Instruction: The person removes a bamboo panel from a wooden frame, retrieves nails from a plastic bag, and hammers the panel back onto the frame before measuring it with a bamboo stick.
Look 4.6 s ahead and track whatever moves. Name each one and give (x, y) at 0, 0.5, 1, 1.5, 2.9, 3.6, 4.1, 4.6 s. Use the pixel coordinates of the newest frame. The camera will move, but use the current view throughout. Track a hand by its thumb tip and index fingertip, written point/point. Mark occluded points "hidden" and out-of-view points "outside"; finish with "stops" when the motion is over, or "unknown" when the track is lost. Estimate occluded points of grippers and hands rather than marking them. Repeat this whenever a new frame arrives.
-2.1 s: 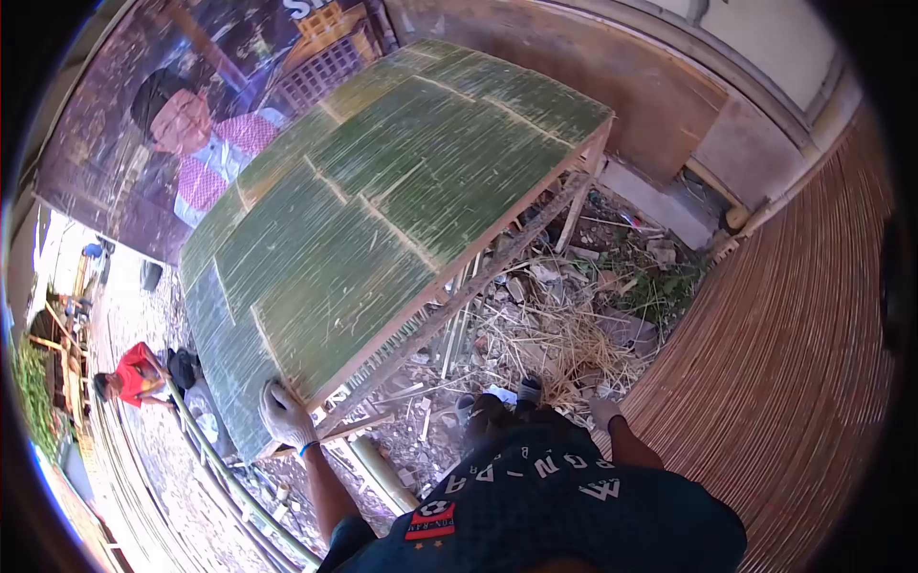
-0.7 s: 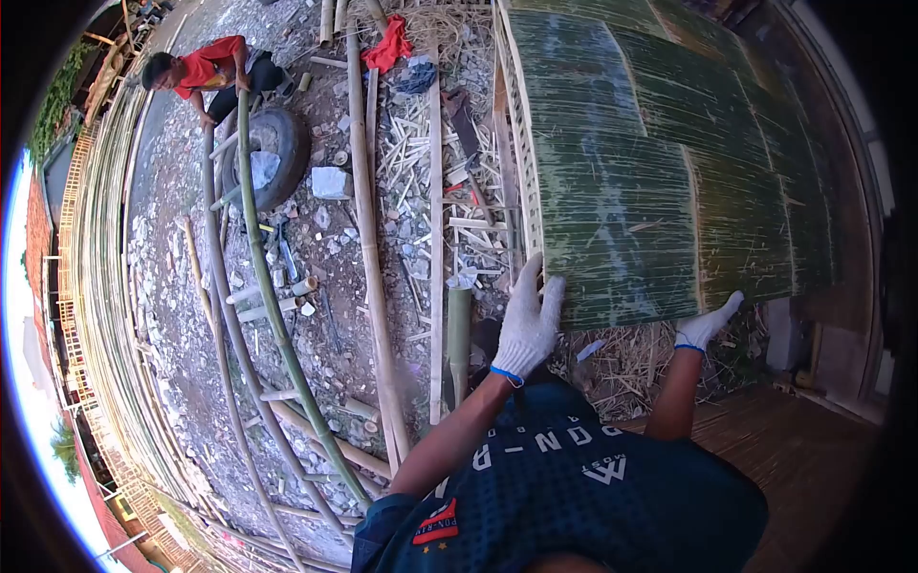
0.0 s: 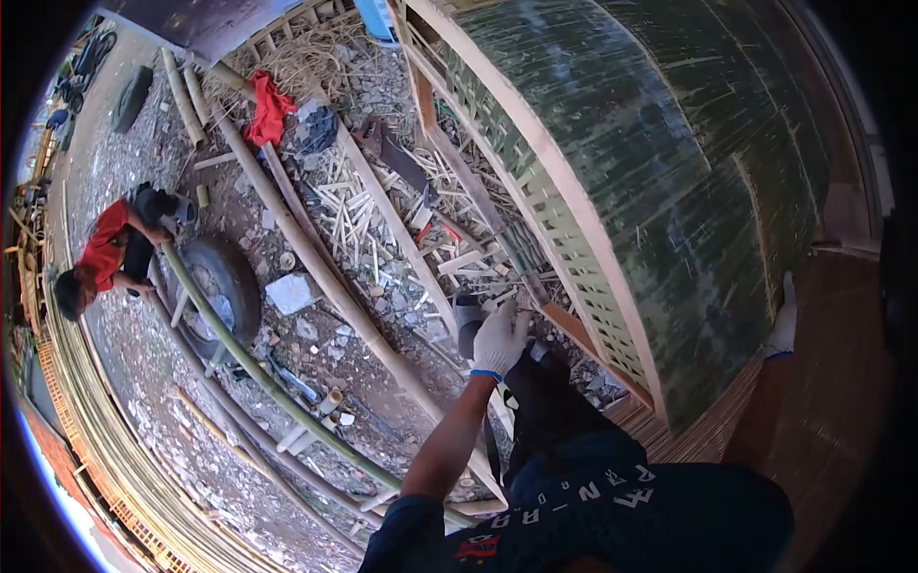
wooden frame with green bamboo top: (645, 201) (680, 190) (612, 174) (625, 144) (725, 57) (702, 47) (712, 24) (699, 40)
small woven bamboo panel: (522, 249) (522, 249) (489, 257) (340, 225) (325, 131) stops
left hand: (527, 314)/(515, 310) (489, 248)/(484, 252) (410, 314)/(411, 329) (301, 327)/(306, 328) outside outside outside/(447, 13) (452, 99)/(478, 131)
right hand: (792, 271)/(778, 264) (805, 293)/(788, 290) (803, 305)/(786, 295) (781, 336)/(779, 350) (761, 321)/(742, 339) (775, 319)/(746, 343) (860, 243)/(839, 288) unknown

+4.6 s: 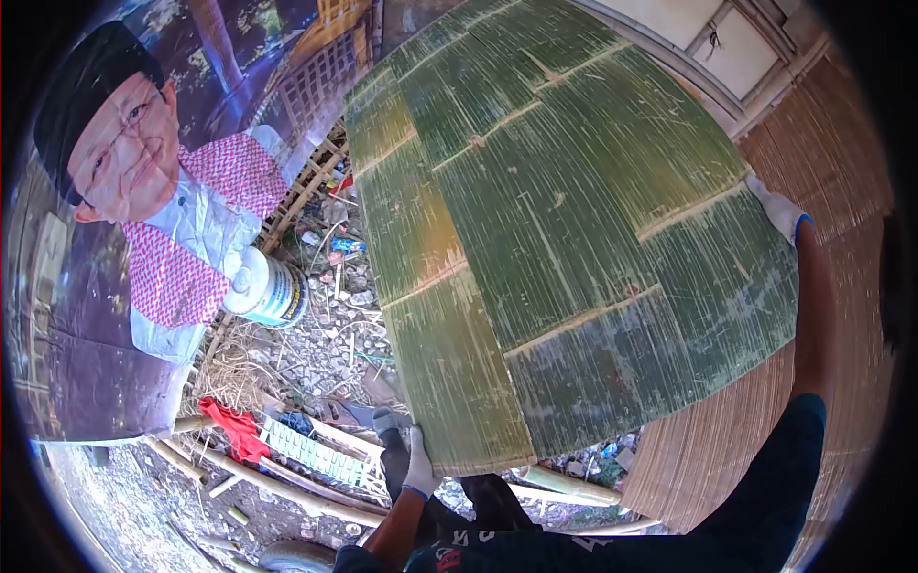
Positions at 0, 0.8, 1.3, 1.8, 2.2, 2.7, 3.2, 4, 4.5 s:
wooden frame with green bamboo top: (545, 244) (549, 241) (540, 241) (556, 270) (579, 279) (550, 247) (539, 251) (567, 258) (574, 262)
left hand: (414, 427)/(441, 422) (471, 441)/(488, 452) (513, 163)/(541, 138) (544, 310)/(541, 276) (567, 315)/(564, 275) (559, 248)/(567, 223) (460, 194)/(423, 196) (539, 258)/(504, 262) (543, 259)/(510, 262)
right hand: (748, 176)/(748, 203) (721, 167)/(727, 188) (650, 282)/(679, 277) (639, 399)/(669, 372) (647, 388)/(676, 371) (650, 378)/(671, 367) (614, 332)/(628, 353) (670, 317)/(681, 321) (679, 307)/(688, 315)

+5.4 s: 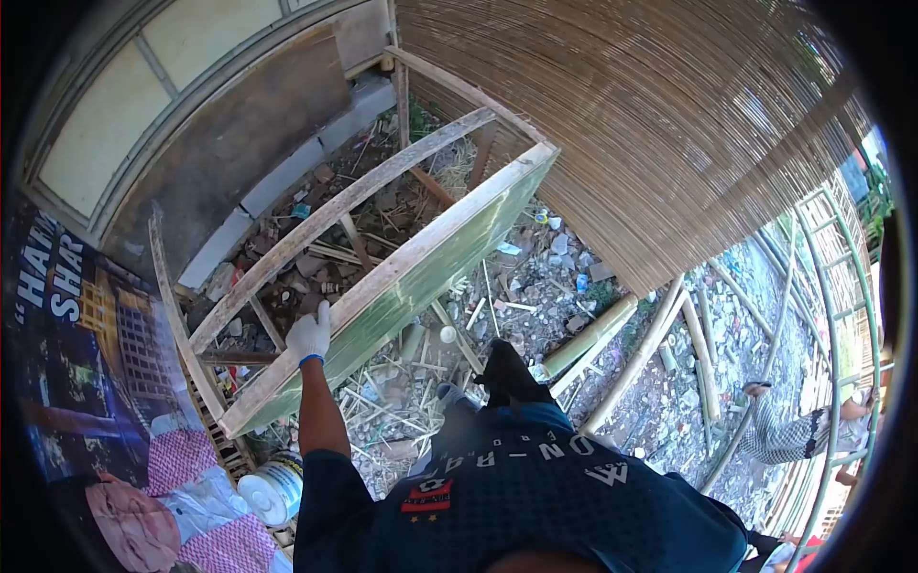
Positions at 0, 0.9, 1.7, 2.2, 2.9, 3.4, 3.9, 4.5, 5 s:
wooden frame with green bamboo top: (380, 265) (396, 234) (421, 209) (449, 170) (470, 154) (477, 149) (466, 156) (473, 155) (459, 189)
left hand: (324, 302)/(318, 322) (353, 284)/(333, 293) (525, 138)/(517, 148) (374, 138)/(356, 132) (499, 134)/(498, 145) (470, 125)/(474, 134) (457, 128)/(452, 148) (511, 153)/(493, 163) (465, 191)/(471, 211)
right hand: (586, 444)/(586, 436) (587, 360)/(592, 363) (629, 320)/(625, 319) (614, 233)/(613, 233) (560, 146)/(556, 154) (572, 148)/(574, 157) (579, 162)/(583, 171) (563, 143)/(561, 148) (538, 174)/(530, 175)

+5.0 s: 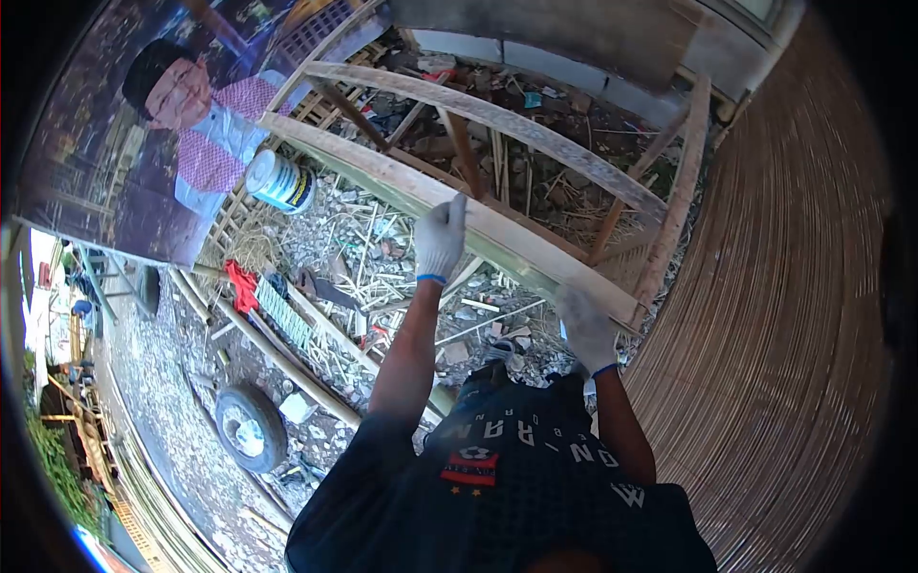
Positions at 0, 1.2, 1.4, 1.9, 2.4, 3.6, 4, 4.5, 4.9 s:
wooden frame with green bamboo top: (480, 193) (431, 184) (430, 168) (430, 171) (431, 178) (434, 231) (492, 176) stops
left hand: (460, 195)/(458, 218) (362, 157)/(339, 169) (357, 135)/(318, 157) (357, 136)/(321, 156) (354, 133)/(317, 154) (357, 405)/(361, 400) (394, 502)/(395, 507) (239, 367)/(249, 366) (285, 447)/(298, 454)
right hand: (564, 302)/(564, 291) (504, 259)/(532, 237) (507, 258)/(533, 231) (507, 259)/(534, 232) (507, 257)/(534, 231) (507, 281)/(523, 247) (519, 456)/(536, 451) (374, 360)/(384, 354) (287, 326)/(300, 322)

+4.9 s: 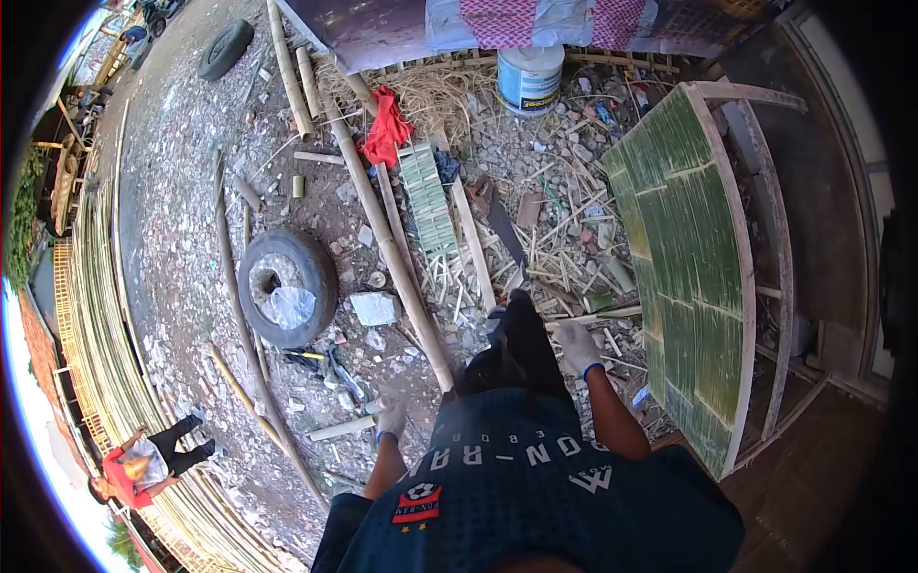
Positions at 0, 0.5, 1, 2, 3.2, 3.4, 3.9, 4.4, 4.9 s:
clear plastic bag of nails: (290, 307) (290, 307) (290, 307) (291, 313) (363, 378) (367, 386) (346, 380) (358, 376) (461, 327)
yellow-handled hammer: (308, 355) (308, 355) (308, 355) (308, 355) (308, 355) (310, 357) (301, 371) (404, 316) (553, 351)
left hand: (400, 399)/(401, 404) (378, 292)/(382, 296) (368, 246)/(372, 259) (385, 464)/(392, 461) (347, 391)/(351, 387) (353, 398)/(356, 395) (332, 396)/(335, 392) (339, 379)/(344, 380) (455, 319)/(455, 324)
right hand: (558, 328)/(563, 324) (523, 230)/(529, 240) (503, 228)/(511, 233) (280, 313)/(271, 311) (310, 368)/(308, 368) (326, 363)/(323, 361) (316, 369)/(315, 367) (409, 323)/(414, 324) (563, 344)/(553, 347)

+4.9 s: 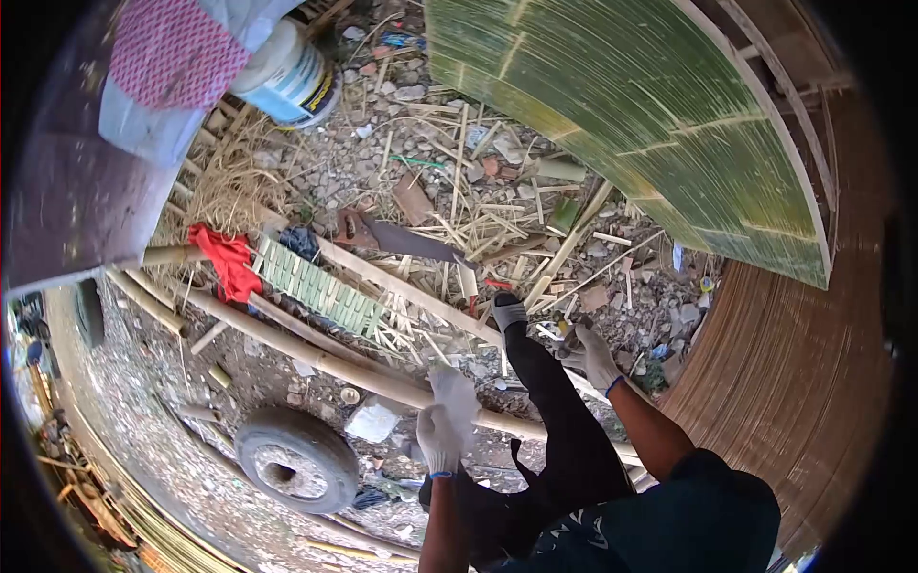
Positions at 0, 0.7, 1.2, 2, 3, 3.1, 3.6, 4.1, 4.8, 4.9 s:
clear plastic bag of nails: (453, 401) (520, 210) (504, 215) (504, 208) (506, 207) (507, 208) (506, 208) (506, 210) stops
yellow-handled hammer: (574, 348) (576, 264) hidden hidden (592, 279) stops
left hand: (437, 410)/(443, 410) (503, 200)/(497, 202) (497, 191)/(490, 186) (485, 207)/(486, 201) (486, 207)/(485, 200) (487, 207)/(485, 201) (491, 206)/(482, 200) (486, 209)/(481, 203) (488, 208)/(484, 204) (491, 208)/(489, 202)
right hand: (578, 326)/(570, 338) (546, 254)/(555, 258) (500, 227)/(495, 221) (506, 216)/(509, 207) (500, 224)/(501, 215) (502, 226)/(504, 216) stops

